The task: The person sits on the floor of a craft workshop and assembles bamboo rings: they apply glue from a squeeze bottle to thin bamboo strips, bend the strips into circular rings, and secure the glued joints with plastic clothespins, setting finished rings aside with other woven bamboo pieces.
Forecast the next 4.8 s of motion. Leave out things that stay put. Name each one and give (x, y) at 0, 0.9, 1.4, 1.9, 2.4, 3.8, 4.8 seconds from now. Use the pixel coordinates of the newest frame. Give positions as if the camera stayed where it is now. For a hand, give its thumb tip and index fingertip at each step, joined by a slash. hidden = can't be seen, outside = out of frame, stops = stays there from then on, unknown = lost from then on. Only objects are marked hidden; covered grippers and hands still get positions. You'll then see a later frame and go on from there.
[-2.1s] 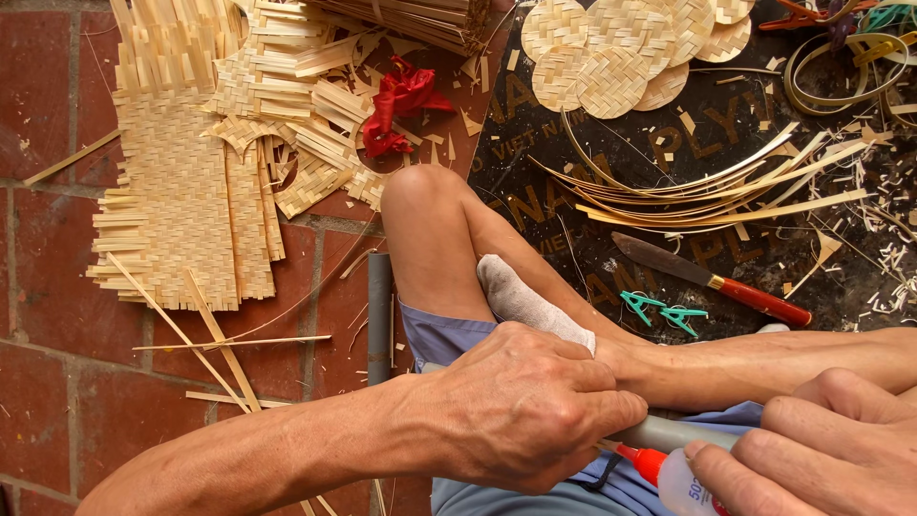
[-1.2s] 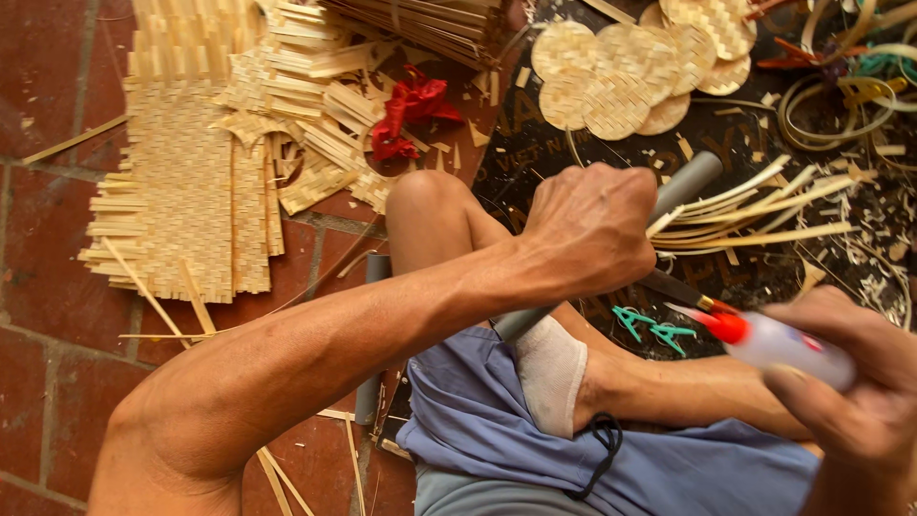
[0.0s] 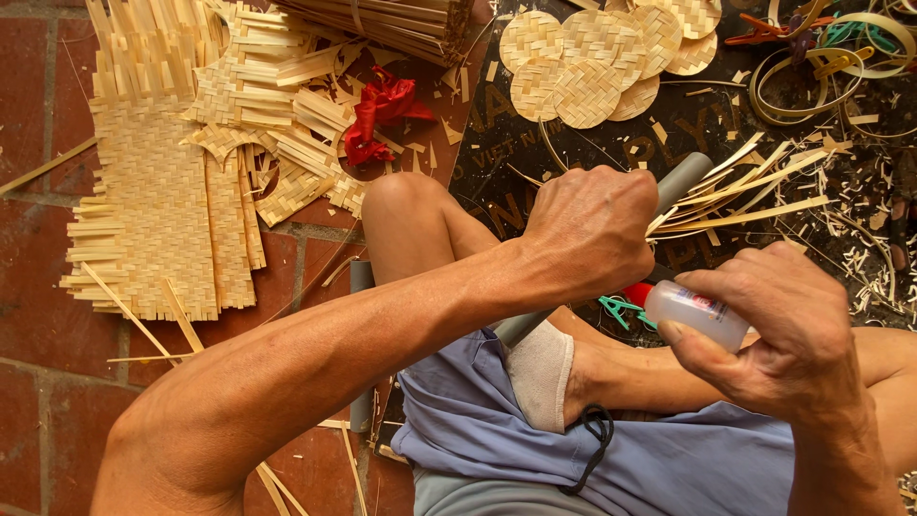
glue squeeze bottle with red cap: (691, 315) (740, 383) outside outside hidden outside outside
grey pipe with short bamboo strip attached: (605, 248) (541, 256) (559, 295) (538, 315) (517, 336) (540, 375) outside
left hand: (628, 241)/(626, 221) (575, 238)/(562, 206) (568, 257)/(572, 237) (535, 296)/(541, 268) (517, 323)/(520, 289) (497, 408)/(504, 327) outside/(647, 509)
right hand: (678, 323)/(689, 285) (729, 385)/(736, 330) outside outside (802, 306)/(811, 289) (553, 422)/(560, 404) outside

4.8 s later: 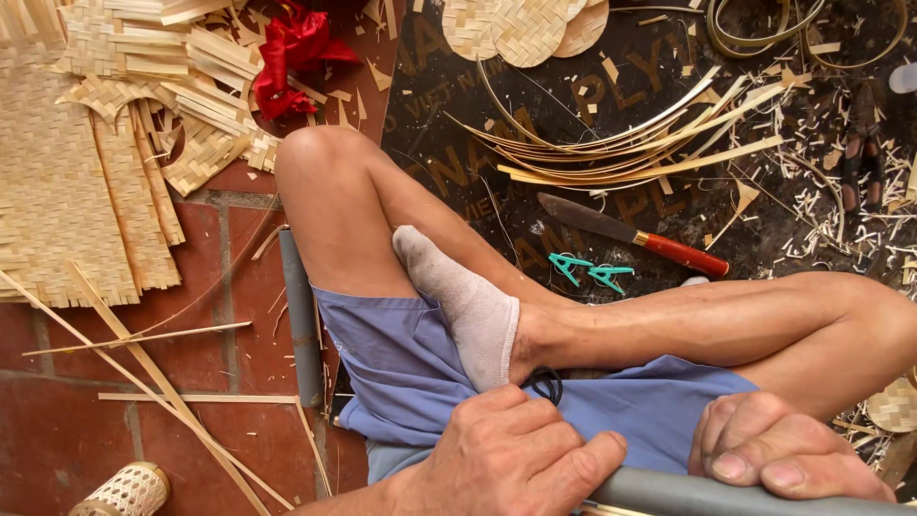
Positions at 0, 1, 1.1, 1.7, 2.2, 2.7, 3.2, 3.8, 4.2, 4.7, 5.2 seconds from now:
grey pipe with short bamboo strip attached: (688, 496) (675, 423) (618, 363) (464, 327) (460, 332) (456, 352) (520, 340) (644, 347) (648, 358) (514, 329) (432, 330)
left hand: (582, 484)/(611, 441) (584, 452)/(567, 410) (558, 414)/(549, 385) (460, 347)/(465, 359) (448, 355)/(465, 361) (439, 402)/(483, 383) (496, 398)/(492, 347) (479, 330)/(471, 265) (537, 390)/(522, 294) (506, 353)/(525, 325) (405, 338)/(443, 302)
right hand: (815, 506)/(786, 474) (679, 389)/(674, 342) (638, 363)/(642, 325) (466, 283)/(475, 285) (453, 291)/(467, 281) (439, 335)/(468, 323) (526, 332)/(526, 302) (693, 292)/(651, 278) (693, 317)/(650, 290) (497, 287)/(513, 268) (579, 333)/(559, 316)

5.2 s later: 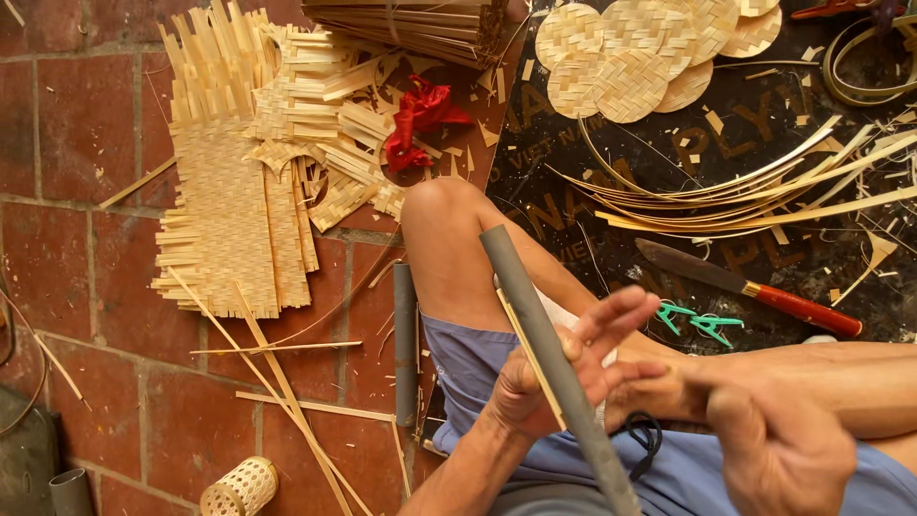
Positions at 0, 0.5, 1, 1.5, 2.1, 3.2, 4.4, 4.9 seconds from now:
grey pipe with short bamboo strip attached: (559, 373) (577, 352) (582, 351) (584, 349) (546, 331) (383, 301) (368, 331) (368, 331)
thin curved bamboo strip: (645, 191) (645, 191) (645, 191) (645, 191) (645, 191) (645, 191) (645, 191) (665, 179)
left hand: (533, 379)/(570, 348) (542, 359)/(573, 308) (535, 340)/(563, 293) (552, 343)/(572, 303) (543, 345)/(549, 308) (388, 321)/(360, 305) (572, 362)/(589, 348) (562, 301)/(571, 288)
right hand: (711, 391)/(685, 371) (642, 454)/(650, 412) (644, 453)/(646, 414) (637, 442)/(652, 403) (607, 401)/(622, 391) (627, 316)/(632, 296) (708, 279)/(715, 259) (663, 176)/(668, 175)

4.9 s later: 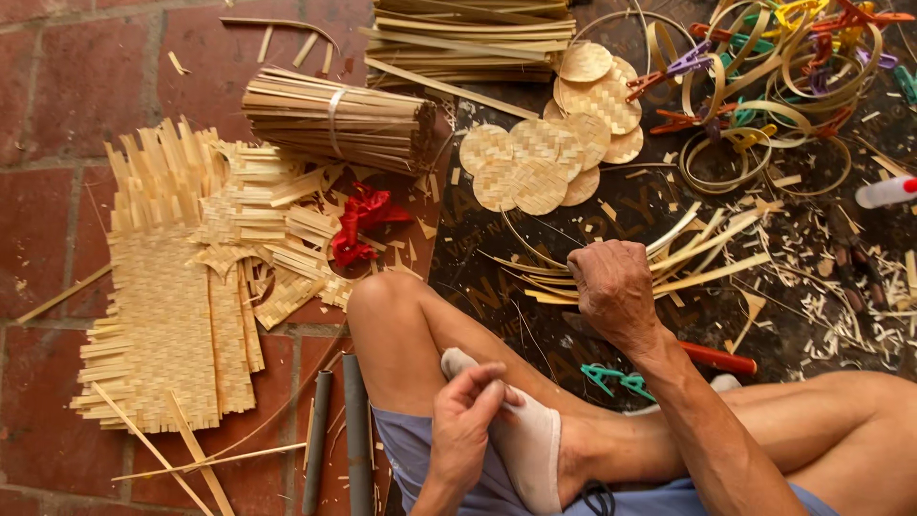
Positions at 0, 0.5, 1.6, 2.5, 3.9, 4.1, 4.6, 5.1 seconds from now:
thin curved bamboo strip: (570, 268) (529, 343) (477, 434) (524, 444) (536, 453) (533, 454) (535, 450) (536, 422)
left hand: (500, 382)/(507, 369) (480, 315)/(494, 306) (382, 380)/(378, 351) (458, 429)/(464, 423) (524, 463)/(526, 459) (526, 463)/(525, 457) (518, 465)/(521, 458) (534, 473)/(525, 445)
right hand: (568, 265)/(572, 264) (572, 350)/(571, 343) (623, 397)/(609, 420) (597, 417)/(590, 424) (554, 466)/(554, 461) (552, 471)/(548, 462) (563, 476)/(566, 453) (558, 460)/(569, 448)

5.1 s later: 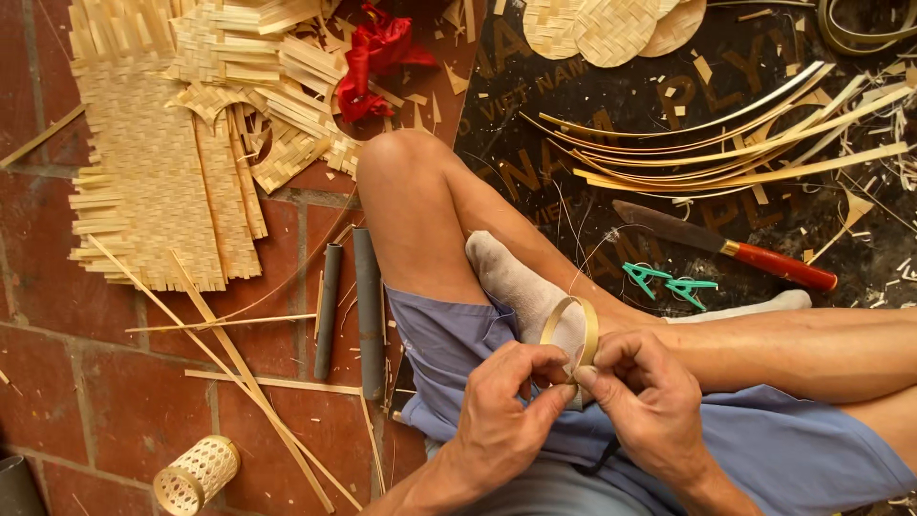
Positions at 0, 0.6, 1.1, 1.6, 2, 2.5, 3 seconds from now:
glue squeeze bottle with red cap: hidden hidden outside outside outside (775, 294) (680, 345)
thin curved bamboo strip: (569, 337) (571, 345) (554, 329) (521, 338) (534, 314) (545, 311) (556, 308)
left hand: (563, 390)/(557, 362) (592, 407)/(585, 388) (560, 389)/(556, 361) (524, 386)/(526, 352) (546, 361)/(544, 332) (559, 356)/(556, 325) (572, 354)/(567, 322)
right hand: (588, 376)/(602, 366) (611, 383)/(631, 372) (570, 378)/(587, 371) (633, 327)/(640, 287) (690, 290)/(705, 253) (736, 325)/(750, 273) (675, 374)/(665, 312)

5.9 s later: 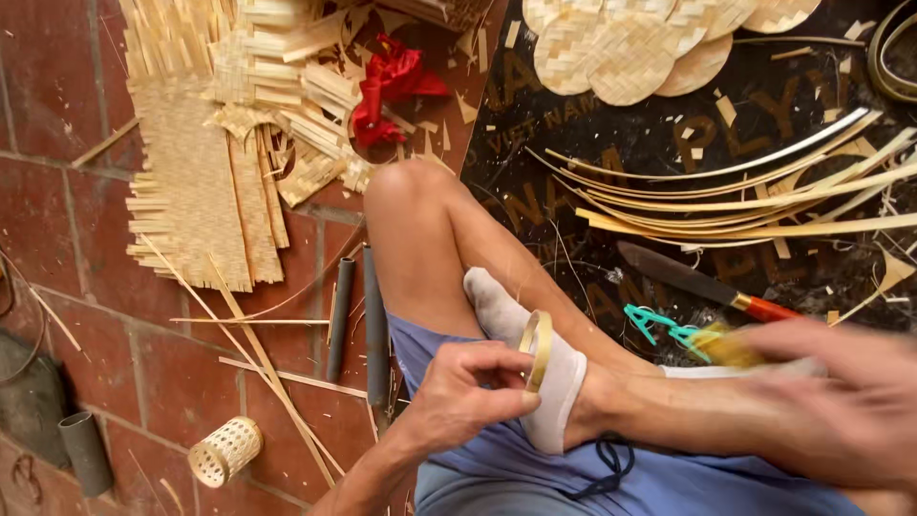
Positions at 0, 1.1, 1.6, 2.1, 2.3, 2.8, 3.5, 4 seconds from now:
thin curved bamboo strip: (534, 353) (526, 366) (540, 366) (556, 367) (552, 363) (538, 355) (570, 423) outside
yellow clothespin: (724, 347) hidden hidden (566, 427) (567, 425) (571, 399) (620, 438) outside
teal clothespin: hidden hidden hidden hidden (565, 340) (537, 331) (591, 347) outside
left hand: (531, 404)/(535, 378) (514, 382)/(523, 349) (540, 328)/(541, 269) (530, 405)/(564, 285) (538, 404)/(565, 263) (526, 382)/(571, 251) (539, 389)/(582, 304) (522, 314)/(555, 266)
right hand: (746, 371)/(749, 345) outside outside unknown

